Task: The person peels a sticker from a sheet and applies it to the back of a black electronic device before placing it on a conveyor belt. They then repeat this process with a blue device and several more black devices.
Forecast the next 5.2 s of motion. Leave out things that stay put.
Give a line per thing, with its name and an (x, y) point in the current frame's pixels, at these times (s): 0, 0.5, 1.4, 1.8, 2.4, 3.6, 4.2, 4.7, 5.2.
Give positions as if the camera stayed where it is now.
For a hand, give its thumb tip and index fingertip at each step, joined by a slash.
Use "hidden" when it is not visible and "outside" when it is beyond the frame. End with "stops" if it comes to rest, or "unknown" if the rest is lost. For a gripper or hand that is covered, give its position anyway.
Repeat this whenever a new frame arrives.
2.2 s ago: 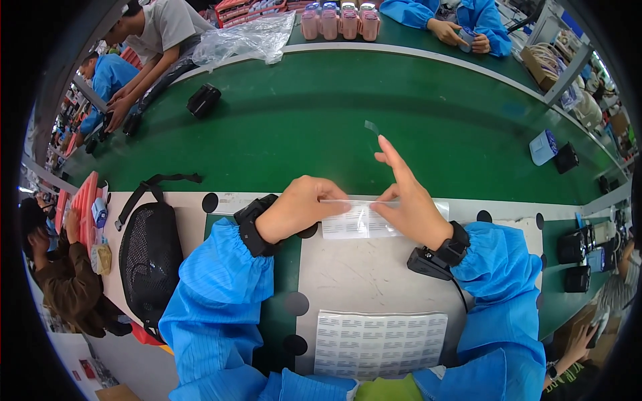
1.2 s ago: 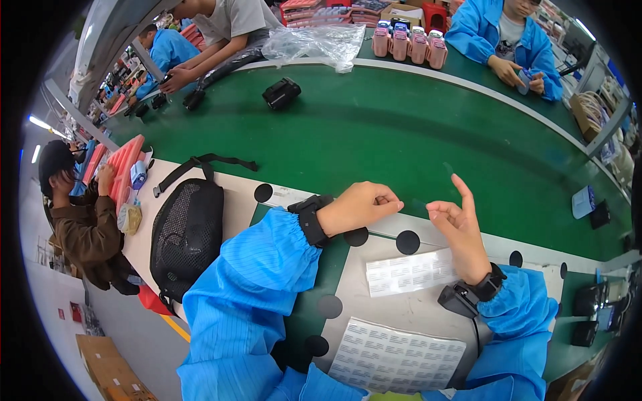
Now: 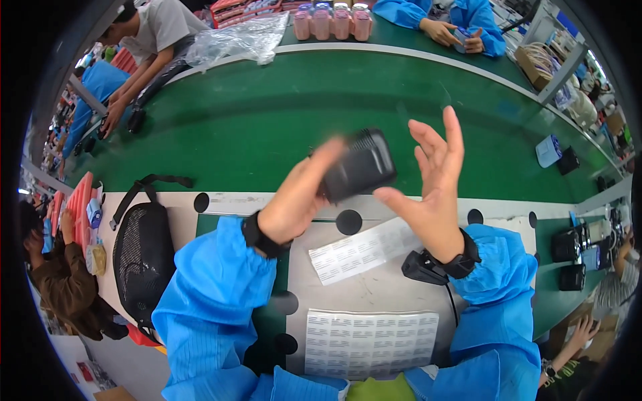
black electronic device: (356, 165) (353, 169) (353, 170) (354, 167) (362, 173) (361, 172) (359, 169) (378, 175) (373, 177)
small clear sticker: hidden hidden (405, 108) (406, 113) (405, 114) (399, 119) (398, 123) (420, 101) (382, 103)
left hand: (329, 142)/(344, 144) (339, 157)/(339, 139) (363, 189)/(340, 141) (361, 188)/(340, 141) (349, 167)/(346, 144) (363, 189)/(346, 141) (365, 190)/(344, 143) (357, 174)/(352, 146) (359, 172)/(355, 148)
right hand: (388, 174)/(443, 109) (408, 171)/(438, 108) (388, 181)/(417, 117) (394, 187)/(422, 122) (393, 180)/(413, 119) (391, 186)/(412, 123) (392, 186)/(416, 129) (387, 178)/(433, 109) (386, 189)/(391, 114)

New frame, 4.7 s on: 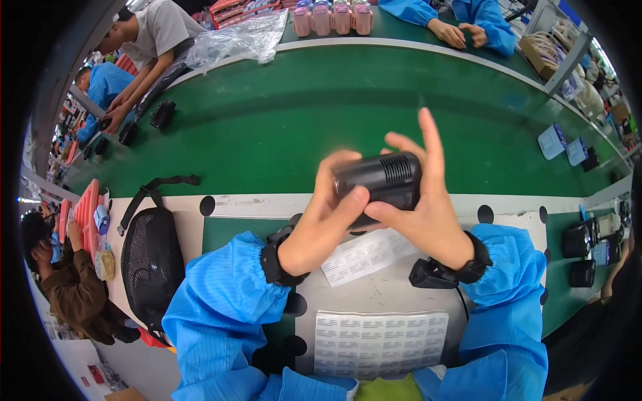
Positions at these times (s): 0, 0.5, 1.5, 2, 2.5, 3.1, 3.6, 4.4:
narrow sticker sheet: (379, 251) (379, 251) (387, 297) (382, 268) (318, 299) (339, 301) (350, 297) (360, 296)
black electronic device: (377, 185) (374, 182) (452, 141) (469, 25) stops
small clear sticker: (421, 101) (382, 104) hidden hidden hidden hidden hidden hidden
left hand: (356, 182)/(351, 151) (359, 178)/(355, 151) (337, 305)/(328, 271) (343, 268)/(330, 245) (311, 293)/(285, 263) (321, 289)/(300, 257) (323, 283)/(301, 247) (312, 285)/(307, 259)
right hand: (388, 184)/(435, 109) (389, 195)/(392, 115) (474, 183)/(471, 159) (396, 234)/(387, 230) (362, 262)/(355, 260) (384, 258)/(377, 264) (379, 254)/(373, 257) (381, 257)/(373, 259)

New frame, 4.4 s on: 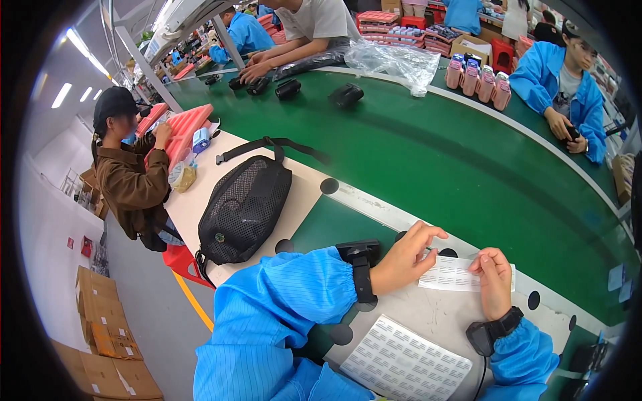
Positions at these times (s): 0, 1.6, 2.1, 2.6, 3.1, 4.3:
narrow sticker sheet: (464, 275) (497, 262) (484, 271) (469, 280) (480, 269) (491, 276)
black electronic device: (346, 96) (346, 96) (346, 96) (346, 96) (346, 96) (471, 217)
left hand: (433, 256)/(443, 234) (459, 244)/(471, 233) (440, 255)/(452, 246) (444, 262)/(455, 255) (431, 131)/(411, 105) (515, 199)/(520, 190)
right hand: (484, 256)/(479, 256) (505, 243)/(496, 245) unknown

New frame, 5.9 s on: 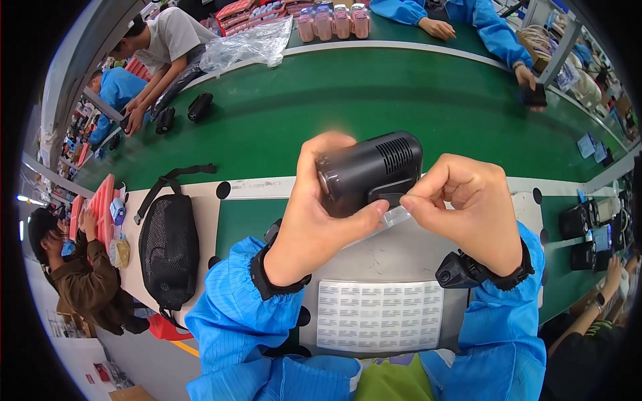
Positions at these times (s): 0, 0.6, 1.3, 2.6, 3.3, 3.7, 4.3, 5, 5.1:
narrow sticker sheet: (391, 221) (391, 221) (391, 221) (369, 182) (377, 174) (367, 267) stops
black electronic device: (369, 172) (369, 167) (381, 175) (446, 32) stops
black electronic device: (200, 106) (200, 106) (200, 106) (200, 106) (200, 106) (200, 106) (255, 83) (236, 350) (233, 341)
small clear sticker: hidden hidden hidden hidden (367, 169) (376, 127) (389, 69) (408, 251) (387, 261)
left hand: (380, 206)/(347, 138) (375, 200)/(345, 135) (354, 167)/(350, 136) (335, 188)/(333, 181) (320, 168)/(333, 168) (316, 163)/(308, 141) (247, 89)/(247, 88) (293, 235)/(283, 150) (307, 239)/(289, 151)
right hand: (407, 205)/(419, 202) (405, 194)/(419, 194) (391, 179)/(407, 114) (388, 186)/(379, 164) (376, 172)/(366, 147) (377, 209)/(365, 155) (389, 154)/(405, 77) (435, 264)/(441, 234) (415, 263)/(428, 250)

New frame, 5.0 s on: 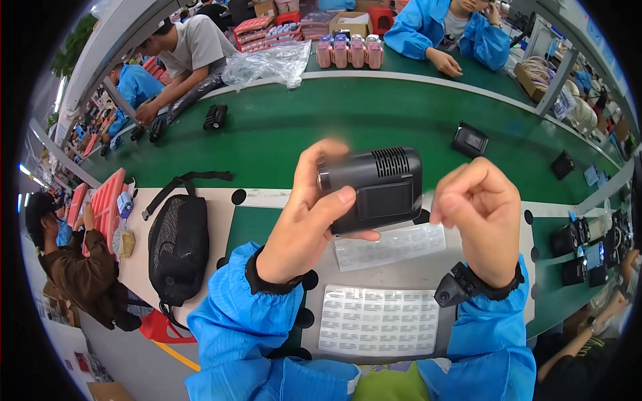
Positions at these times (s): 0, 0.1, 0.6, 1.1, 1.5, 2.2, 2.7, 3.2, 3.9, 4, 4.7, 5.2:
narrow sticker sheet: (390, 247) (390, 247) (390, 247) (390, 247) (390, 247) (390, 247) (376, 224) (392, 193) (398, 169) (402, 170) (376, 251) (376, 251)
black electronic device: (371, 188) (372, 185) (371, 179) (361, 182) (364, 174) (386, 168) (441, 76) stops
black electronic device: (215, 116) (215, 116) (215, 116) (215, 116) (215, 116) (215, 116) (215, 116) (215, 116) (215, 116) (215, 116) (258, 103) (290, 95)
small clear sticker: (425, 198) (411, 210) (394, 210) (385, 209) (385, 194) hidden hidden hidden hidden hidden hidden hidden
small clear sticker: hidden hidden hidden hidden hidden hidden hidden hidden hidden hidden (436, 159) (414, 146)
left hand: (353, 188)/(338, 142) (359, 194)/(342, 142) (382, 226)/(354, 157) (374, 220)/(348, 161) (375, 205)/(347, 155) (367, 194)/(353, 160) (338, 225)/(332, 218) (343, 192)/(346, 185) (350, 189)/(360, 184) (349, 190)/(359, 184) (280, 121)/(261, 96) (273, 91)/(287, 95)
right hand: (442, 207)/(444, 186) (429, 211)/(437, 202) (406, 215)/(418, 213) (401, 216)/(406, 212) (414, 190)/(430, 162) (399, 171)/(394, 141) (427, 122)/(437, 103) (381, 190)/(381, 172) (370, 176)/(368, 166) (369, 176)/(367, 168) (462, 168)/(462, 158) (432, 152)/(432, 140)

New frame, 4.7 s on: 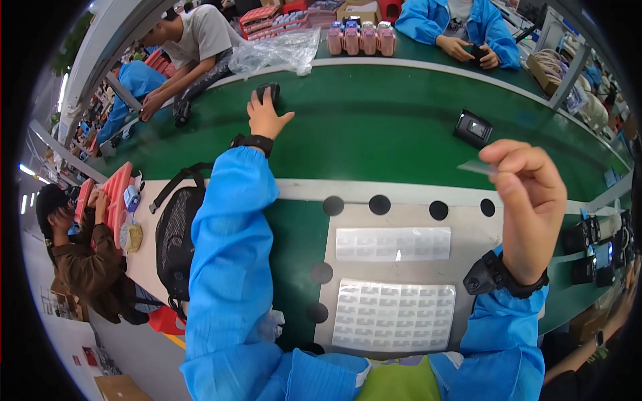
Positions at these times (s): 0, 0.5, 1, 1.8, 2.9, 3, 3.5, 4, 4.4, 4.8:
narrow sticker sheet: (393, 244) (393, 244) (393, 244) (393, 244) (393, 244) (393, 244) (393, 244) (365, 226) (345, 236) (341, 261)
black electronic device: (268, 96) (302, 90) (409, 212) (386, 214) (400, 212) (391, 215) (398, 185) (431, 153) stops
small clear sticker: (475, 167) (449, 150) (477, 94) (412, 236) (415, 233) hidden hidden hidden hidden hidden
left hand: (292, 115)/(270, 89) (284, 83)/(298, 87) (374, 182)/(384, 159) (398, 248)/(362, 167) (385, 217)/(367, 166) (378, 214)/(367, 168) (363, 217)/(349, 173) (321, 241)/(316, 231) (315, 250)/(318, 234) (320, 273)/(321, 262)
right hand: (502, 179)/(502, 168) (468, 158)/(468, 145) (431, 194)/(466, 112) (430, 235)/(437, 228) (422, 210)/(452, 146) (402, 228)/(414, 160) (407, 177)/(402, 152) (438, 123)/(450, 103) (374, 251)/(360, 229) (351, 286)/(338, 268)

